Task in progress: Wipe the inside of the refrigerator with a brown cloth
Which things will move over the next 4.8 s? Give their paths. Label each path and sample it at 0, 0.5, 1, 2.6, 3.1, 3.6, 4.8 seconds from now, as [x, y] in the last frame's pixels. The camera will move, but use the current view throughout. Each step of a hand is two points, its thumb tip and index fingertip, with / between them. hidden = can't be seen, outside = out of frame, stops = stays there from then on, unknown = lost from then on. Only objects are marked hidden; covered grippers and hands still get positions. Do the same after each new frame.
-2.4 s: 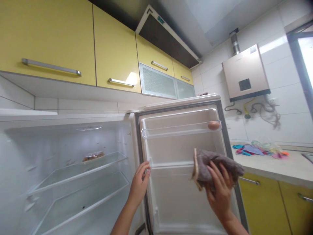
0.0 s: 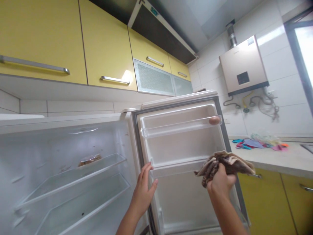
brown cloth: [223, 165] [216, 146] [175, 146] [207, 143] [173, 151] [159, 150] [203, 143]
right hand: [219, 161]/[226, 163] [212, 140]/[211, 135] [172, 141]/[178, 132] [208, 149]/[208, 150] [172, 159]/[172, 164] [155, 157]/[153, 159] [205, 148]/[202, 143]

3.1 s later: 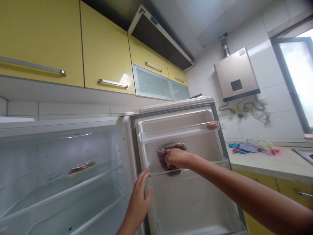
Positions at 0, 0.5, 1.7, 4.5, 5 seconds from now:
brown cloth: [171, 157] [157, 156] [201, 149] [151, 138] [204, 129]
left hand: [149, 188]/[152, 175] [147, 188]/[150, 174] [147, 190]/[149, 175] [162, 144]/[158, 125] [218, 136]/[220, 116]
right hand: [171, 166]/[171, 171] [152, 163]/[150, 165] [204, 153]/[200, 148] unknown

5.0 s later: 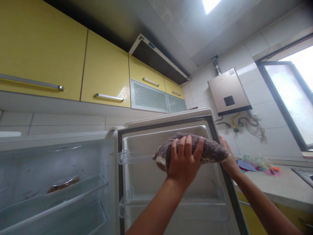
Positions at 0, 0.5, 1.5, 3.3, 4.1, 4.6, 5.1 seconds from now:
brown cloth: [188, 151] [199, 152] [134, 164] hidden [158, 147] [135, 151] [169, 143]
left hand: [202, 159]/[202, 139] [210, 163]/[221, 150] [136, 156]/[133, 158] unknown
right hand: [214, 145]/[218, 135] [216, 146]/[218, 136] [217, 144]/[221, 137] [207, 151]/[205, 140] [206, 152]/[204, 140] [207, 152]/[205, 140] [206, 148]/[203, 139]

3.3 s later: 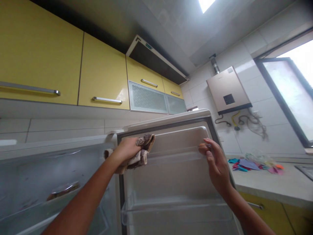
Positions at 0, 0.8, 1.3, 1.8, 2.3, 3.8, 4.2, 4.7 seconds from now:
brown cloth: hidden [159, 151] [134, 156] [170, 145] hidden [145, 154] [176, 150] [189, 145]

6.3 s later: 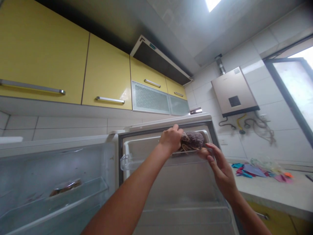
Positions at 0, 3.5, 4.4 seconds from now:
brown cloth: [189, 142] outside outside
left hand: [175, 138]/[178, 137] outside outside
right hand: [210, 157]/[209, 146] outside outside

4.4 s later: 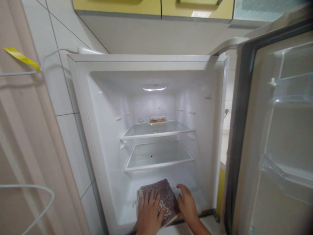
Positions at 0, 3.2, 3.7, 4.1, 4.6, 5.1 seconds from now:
brown cloth: [159, 202] [182, 169] [181, 176] [181, 182] [179, 200] [141, 206]
right hand: [179, 197]/[175, 187] [172, 170]/[175, 166] unknown

